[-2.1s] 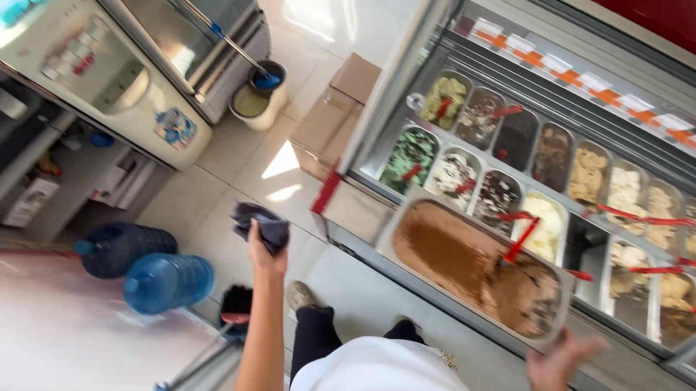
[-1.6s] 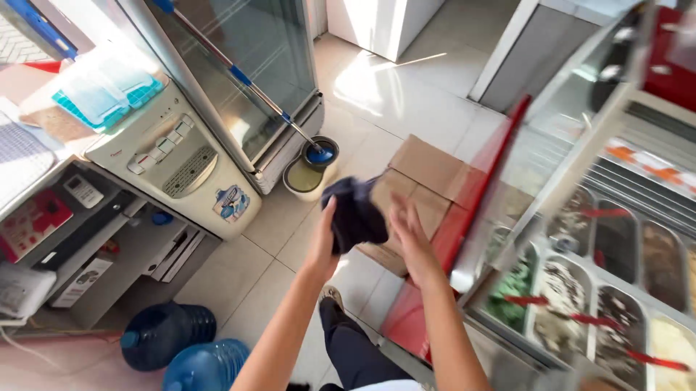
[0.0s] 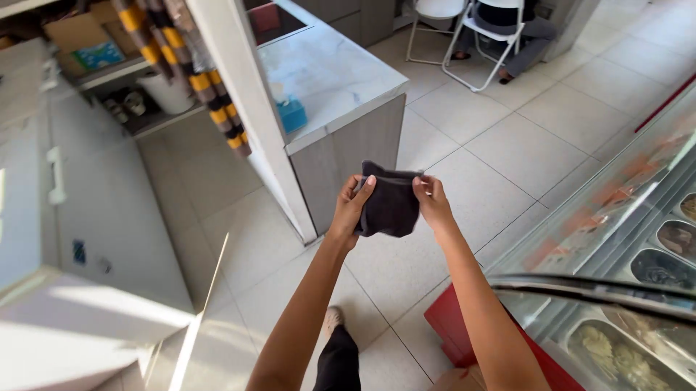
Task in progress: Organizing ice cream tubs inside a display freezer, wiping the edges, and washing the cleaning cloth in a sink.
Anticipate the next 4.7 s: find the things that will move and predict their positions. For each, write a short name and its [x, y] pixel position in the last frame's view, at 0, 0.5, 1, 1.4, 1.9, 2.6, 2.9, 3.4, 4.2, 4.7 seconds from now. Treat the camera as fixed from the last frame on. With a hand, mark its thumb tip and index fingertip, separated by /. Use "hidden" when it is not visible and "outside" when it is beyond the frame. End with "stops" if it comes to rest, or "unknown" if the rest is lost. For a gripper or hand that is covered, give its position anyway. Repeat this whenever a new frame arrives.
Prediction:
dark purple cleaning cloth: [388, 202] [398, 114] [368, 70] [360, 99] [281, 86] [219, 110] [215, 109] [203, 158] [191, 159] [207, 170]
chrome faucet handle: hidden hidden hidden hidden [181, 86] [181, 86] [161, 108] [166, 166] stops
left hand: [372, 179]/[371, 186] [386, 98]/[379, 113] [381, 114]/[375, 123] [342, 103]/[339, 114] [283, 77]/[276, 83] [212, 108]/[214, 114] [204, 111]/[206, 117] [180, 131]/[177, 140] [173, 138]/[174, 143] [204, 165]/[212, 171]
right hand: [413, 179]/[418, 182] [406, 101]/[402, 105] [361, 55]/[358, 60] [337, 82]/[336, 87] [275, 83]/[272, 83] [191, 132]/[185, 138] [159, 146]/[156, 152] [233, 169]/[230, 172] [214, 170]/[218, 175] [197, 167]/[194, 171]

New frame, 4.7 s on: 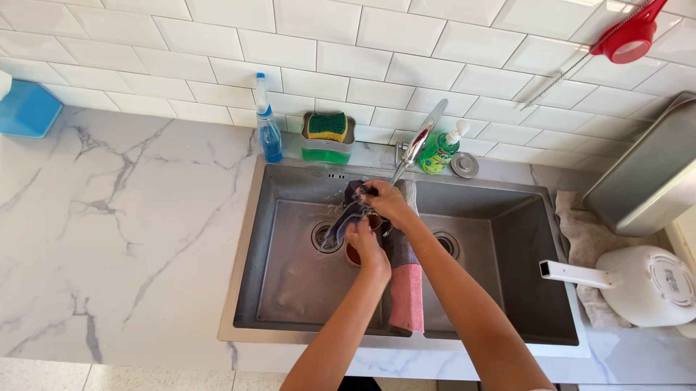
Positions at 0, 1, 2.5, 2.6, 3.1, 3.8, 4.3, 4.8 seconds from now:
left hand: [360, 211]/[357, 219] [333, 194]/[314, 198] [346, 191]/[346, 189] [341, 196]/[344, 194] [346, 196]/[354, 201] [316, 208]/[328, 217] [333, 192]/[344, 194] [323, 195]/[334, 199]
right hand: [358, 197]/[359, 188] [364, 203]/[362, 193] [354, 206]/[357, 197] [351, 200]/[357, 197] [346, 193]/[335, 184] [342, 191]/[350, 205] [333, 199]/[331, 180] [341, 195]/[345, 198]

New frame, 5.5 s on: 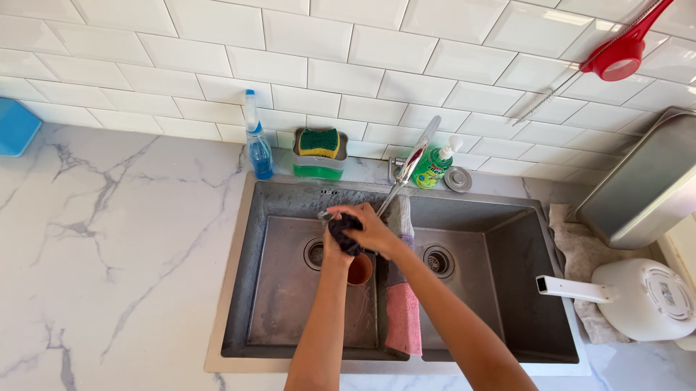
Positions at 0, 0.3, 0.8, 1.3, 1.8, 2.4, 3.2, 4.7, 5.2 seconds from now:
dark purple cleaning cloth: [346, 231] [339, 229] [337, 253] [344, 226] [349, 228] [356, 225] [350, 212] [358, 219] [346, 215]
left hand: [331, 212]/[339, 219] [334, 217]/[345, 225] [304, 250]/[296, 256] [345, 225]/[333, 202] [340, 204]/[333, 180] [348, 191]/[348, 171] [359, 191]/[344, 194] [355, 195]/[354, 188] [325, 201]/[352, 213]
right hand: [343, 230]/[327, 208] [340, 232]/[337, 217] [371, 201]/[372, 203] [348, 219]/[342, 213] [348, 212]/[357, 204] [350, 205]/[350, 197] [365, 178]/[354, 172] [363, 173]/[357, 186] [354, 216]/[336, 199]

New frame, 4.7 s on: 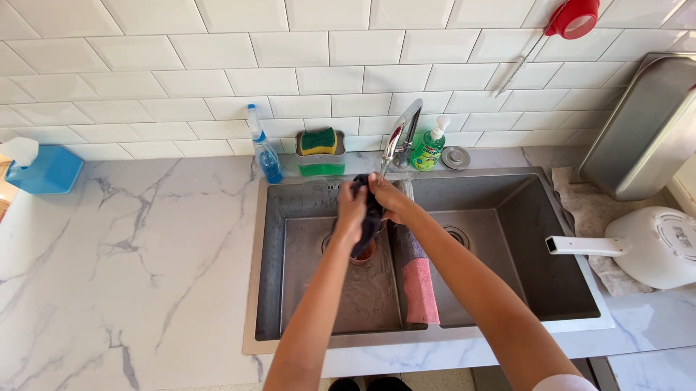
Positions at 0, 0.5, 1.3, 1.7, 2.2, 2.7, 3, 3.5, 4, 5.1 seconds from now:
dark purple cleaning cloth: [367, 215] [355, 212] [365, 251] [376, 244] [369, 234] [355, 231] [359, 250] [329, 243] [335, 200] [339, 222]
chrome faucet handle: [385, 149] [385, 149] [385, 149] [392, 187] [361, 143] stops
left hand: [361, 191]/[360, 185] [336, 202]/[363, 212] [371, 236]/[376, 237] [373, 224]/[377, 230] [365, 222]/[369, 223] [372, 247]/[357, 240] [361, 254]/[344, 234] [351, 241]/[353, 233] [334, 203]/[328, 199] [344, 174]/[338, 180]
right hand: [368, 171]/[364, 185] [361, 211]/[344, 196] [380, 200]/[383, 197] [398, 184]/[393, 178] [360, 201]/[353, 210] [341, 208]/[342, 212] [344, 224]/[354, 218] [330, 226]/[311, 209] [337, 188]/[341, 188] [313, 211]/[330, 214]

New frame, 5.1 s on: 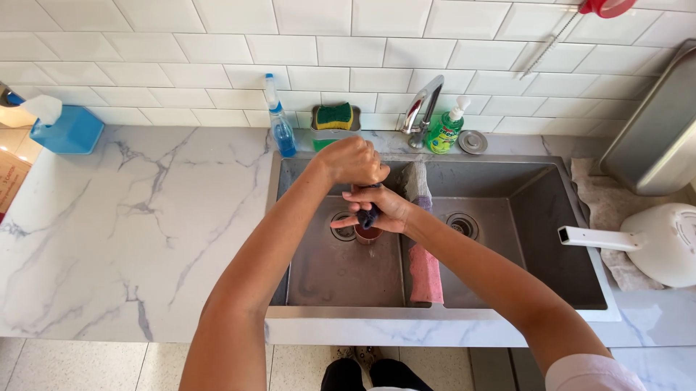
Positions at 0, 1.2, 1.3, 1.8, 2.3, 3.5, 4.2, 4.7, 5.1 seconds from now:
dark purple cleaning cloth: [368, 206] [339, 232] [340, 240] [332, 251] [283, 228] [66, 224] outside [32, 28] outside
left hand: [373, 158]/[367, 164] [354, 238]/[353, 239] [354, 238]/[354, 242] [351, 261]/[344, 265] [294, 223]/[295, 233] [48, 247]/[93, 225] outside outside/[9, 8] outside
right hand: [345, 194]/[363, 197] [357, 215]/[359, 214] [344, 219]/[349, 224] [310, 222]/[318, 233] [353, 244]/[346, 249] [22, 204]/[17, 183] outside [35, 2]/[52, 19] outside

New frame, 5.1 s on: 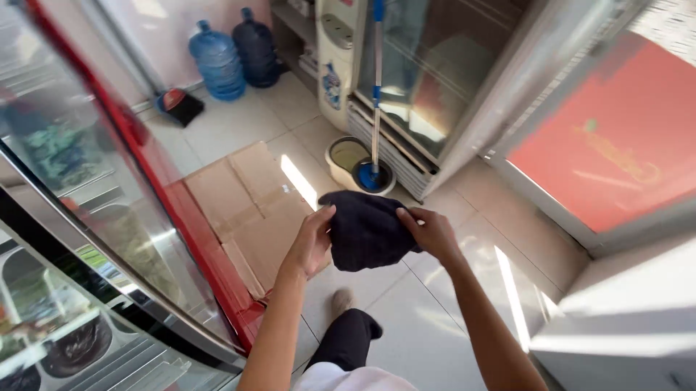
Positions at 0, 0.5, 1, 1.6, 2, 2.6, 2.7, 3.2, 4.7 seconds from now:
dark purple cleaning cloth: [367, 229] [326, 94] [257, 28] outside outside outside outside outside outside
left hand: [329, 210]/[341, 201] [302, 113]/[277, 108] [242, 2]/[235, 7] outside outside outside outside outside outside
right hand: [398, 213]/[405, 228] [333, 62]/[328, 63] [261, 23]/[252, 34] outside outside outside outside outside outside

